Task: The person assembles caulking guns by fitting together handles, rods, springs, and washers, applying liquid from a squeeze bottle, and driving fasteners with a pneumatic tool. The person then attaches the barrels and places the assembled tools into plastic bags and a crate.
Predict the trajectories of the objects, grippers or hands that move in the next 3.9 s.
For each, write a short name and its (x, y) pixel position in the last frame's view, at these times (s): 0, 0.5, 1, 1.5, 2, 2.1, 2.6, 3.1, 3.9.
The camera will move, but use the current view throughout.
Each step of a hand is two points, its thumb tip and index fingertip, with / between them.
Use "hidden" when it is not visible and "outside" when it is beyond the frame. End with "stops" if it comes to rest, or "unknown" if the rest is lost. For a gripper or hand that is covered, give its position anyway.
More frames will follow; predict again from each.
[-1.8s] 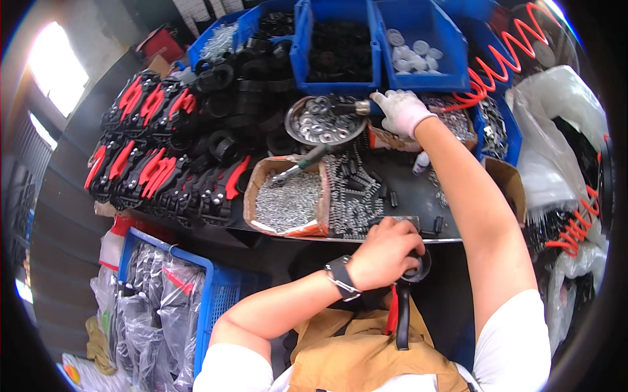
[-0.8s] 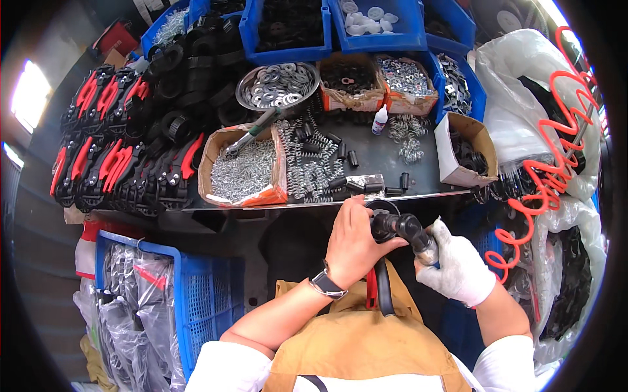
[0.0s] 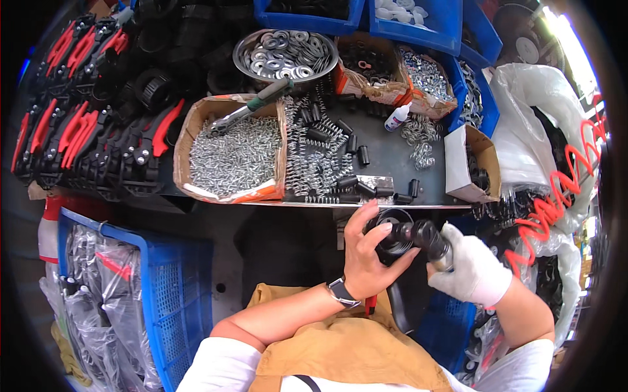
blue pneumatic ratchet wrench: (443, 257) (453, 246) (463, 266) (444, 258) (455, 245) (460, 261) (374, 52) (364, 47) (364, 47)
black caulking gun body with red trigger: (392, 241) (389, 242) (396, 243) (396, 236) (386, 234) (386, 233) (403, 233) (393, 234) (381, 231)
steel plunger rod with black hook: hidden hidden hidden hidden hidden hidden hidden (404, 201) (367, 197)
left hand: (409, 248)/(387, 223) (408, 258)/(389, 220) (415, 258)/(400, 222) (411, 256)/(393, 209) (403, 253)/(389, 205) (403, 255)/(390, 203) (419, 243)/(424, 206) (408, 236)/(409, 206) (393, 235)/(394, 219)
right hand: (435, 275)/(445, 249) (445, 265)/(447, 242) (443, 287)/(455, 253) (430, 267)/(437, 241) (448, 260)/(444, 230) (448, 261)/(446, 232) (364, 61)/(351, 38) (406, 219)/(416, 197) (375, 231)/(378, 232)

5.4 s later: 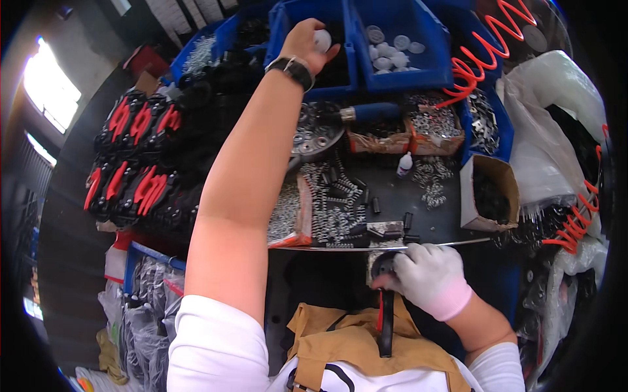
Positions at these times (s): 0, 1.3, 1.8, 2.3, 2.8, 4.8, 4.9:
black caulking gun body with red trigger: (386, 269) (388, 276) (393, 276) (389, 273) (393, 281) (259, 337) (315, 200)
steel plunger rod with black hook: hidden (395, 268) (395, 270) hidden hidden (419, 254) (421, 219)
white plastic disc: (322, 40) hidden hidden (346, 270) (398, 269) (151, 253) (241, 121)
flat metal washer: hidden (370, 254) (392, 262) (394, 267) hidden hidden hidden
small metal nut: hidden hidden hidden (421, 114) (402, 261) hidden hidden
left hand: (319, 20)/(321, 24) (369, 256)/(376, 248) (382, 270)/(392, 259) (364, 283)/(344, 252) (406, 283)/(403, 249) (181, 341)/(142, 137) (244, 207)/(272, 173)
right hand: (388, 289)/(405, 268) (398, 276)/(403, 257) (421, 257)/(422, 259) (423, 119)/(424, 114) (413, 271)/(408, 259) (438, 294)/(439, 291) (453, 292)/(453, 294)

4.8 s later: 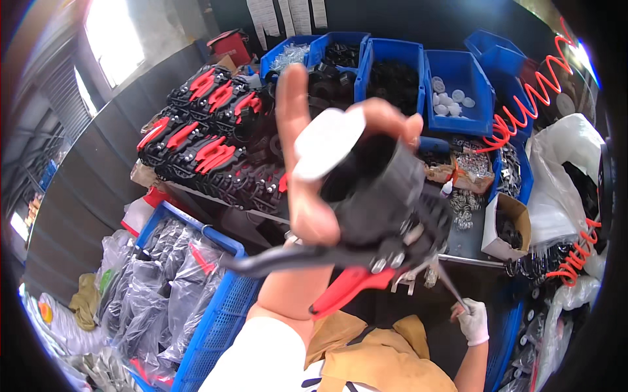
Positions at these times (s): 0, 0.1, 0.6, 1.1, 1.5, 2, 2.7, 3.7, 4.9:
black caulking gun body with red trigger: (392, 216) (407, 171) (436, 206) (413, 202) (413, 249) (483, 261) (449, 289) (476, 296) (419, 259)
steel plunger rod with black hook: (442, 274) (449, 245) (420, 140) (361, 160) (381, 205) (452, 210) (424, 245) (457, 236) (423, 213)
white plastic disc: (329, 143) (372, 110) (340, 17) (242, 77) (271, 82) (363, 112) (332, 104) (392, 113) (424, 128)
black plastic housing cover: hidden hidden hidden hidden hidden (503, 267) (461, 304) (478, 316) (416, 268)
left hand: (347, 197)/(330, 83) (360, 162)/(375, 153) (427, 257)/(416, 239) (429, 254)/(425, 251) (434, 291)/(435, 290) (466, 296)/(468, 296) (443, 302)/(451, 297) (454, 289)/(480, 286) (370, 213)/(359, 214)
right hand: (451, 313)/(452, 311) (464, 314)/(463, 317) (461, 288)/(455, 279) (570, 187)/(573, 190) (582, 192)/(581, 190) (508, 284)/(518, 276) (459, 335)/(469, 324) (490, 326)/(510, 317) (510, 293)/(525, 297)

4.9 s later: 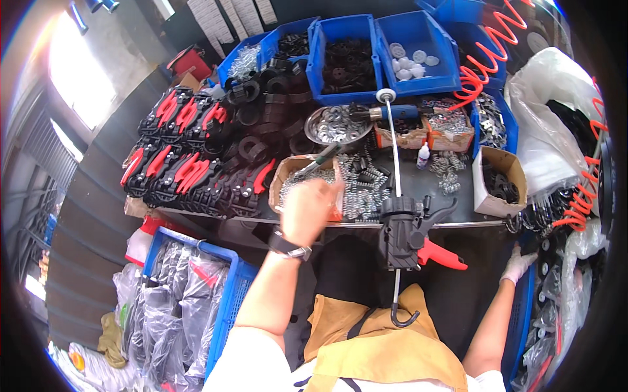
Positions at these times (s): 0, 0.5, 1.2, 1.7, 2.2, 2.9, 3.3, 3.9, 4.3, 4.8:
black pneumatic screwdriver: hidden (526, 278) (447, 295) (449, 282) (443, 207) (454, 274) (462, 291) (447, 293) (435, 301) (495, 210)
small silver screw: hidden hidden hidden hidden hidden (391, 274) (397, 280) (388, 280) (388, 284) (414, 213)
left hand: (340, 196)/(332, 199) (293, 170)/(297, 169) (371, 269)/(382, 277) (360, 259)/(372, 272) (404, 247)/(401, 252) (373, 267)/(382, 266) (379, 275)/(383, 267) (378, 270)/(391, 279) (378, 269)/(390, 280) (342, 243)/(349, 241)
right hand: (519, 243)/(536, 244) (515, 281)/(533, 267) (422, 333)/(492, 247) (430, 313)/(484, 225) (409, 212)/(441, 159) (440, 310)/(493, 217) (442, 328)/(498, 232) (418, 324)/(490, 241) (402, 342)/(470, 254) (468, 210)/(499, 157)

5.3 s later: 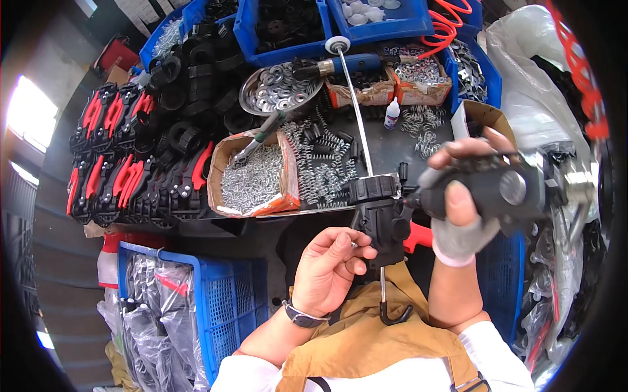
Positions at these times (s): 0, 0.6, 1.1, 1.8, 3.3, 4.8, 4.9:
black caulking gun body with red trigger: (380, 220) (380, 220) (380, 220) (380, 220) (380, 220) (481, 280) (487, 297)
steel plunger rod with black hook: (367, 159) (367, 159) (367, 159) (367, 159) (367, 159) (531, 176) (546, 202)
black pneumatic screwdriver: (489, 192) outside outside outside (528, 233) (523, 204) (523, 204)
small silver screw: (353, 244) (377, 288) (382, 298) (384, 288) hidden hidden hidden
left hand: (339, 238)/(351, 236) (360, 272)/(369, 289) (371, 281)/(380, 290) (371, 274)/(379, 287) (254, 171)/(249, 174) (463, 265)/(456, 168) (468, 278)/(482, 196)
right hand: (460, 192)/(492, 128) outside/(559, 305) outside/(548, 342) outside/(547, 347) (509, 228)/(527, 210) (431, 369)/(439, 368) (429, 369)/(437, 367)

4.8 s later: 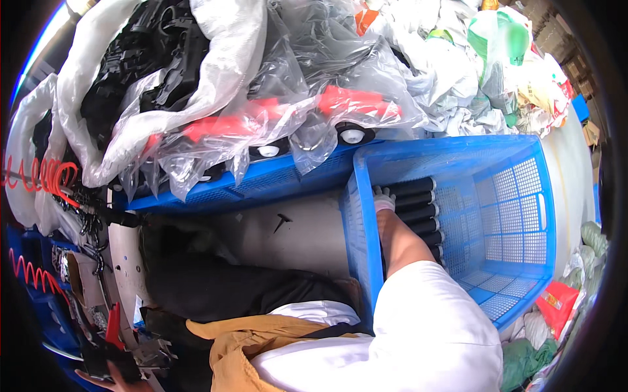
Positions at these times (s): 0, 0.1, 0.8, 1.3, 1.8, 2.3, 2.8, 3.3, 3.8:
black caulking gun body with red trigger: (108, 359) (112, 355) (162, 306) (152, 293) (83, 353) outside outside hidden outside
steel plunger rod with black hook: (64, 354) (61, 342) (233, 287) (112, 329) hidden hidden hidden hidden hidden
black tube barrel: (408, 186) (408, 186) (408, 198) (270, 251) (137, 356) (137, 364) (145, 355) (111, 347) (138, 367)
black ribbed end cap: hidden hidden hidden hidden hidden hidden hidden (142, 288) (169, 312)
left hand: (112, 362)/(85, 363) (119, 353)/(84, 357) (178, 315)/(171, 290) (176, 310)/(167, 286) (98, 363)/(94, 328) outside/(107, 388) unknown
right hand: (371, 204)/(371, 190) (371, 205)/(372, 193) (376, 220)/(368, 207) (237, 288)/(198, 263) (125, 348)/(147, 335) (187, 331)/(169, 332) (200, 236)/(195, 230) (148, 303)/(138, 279) (183, 318)/(172, 324)

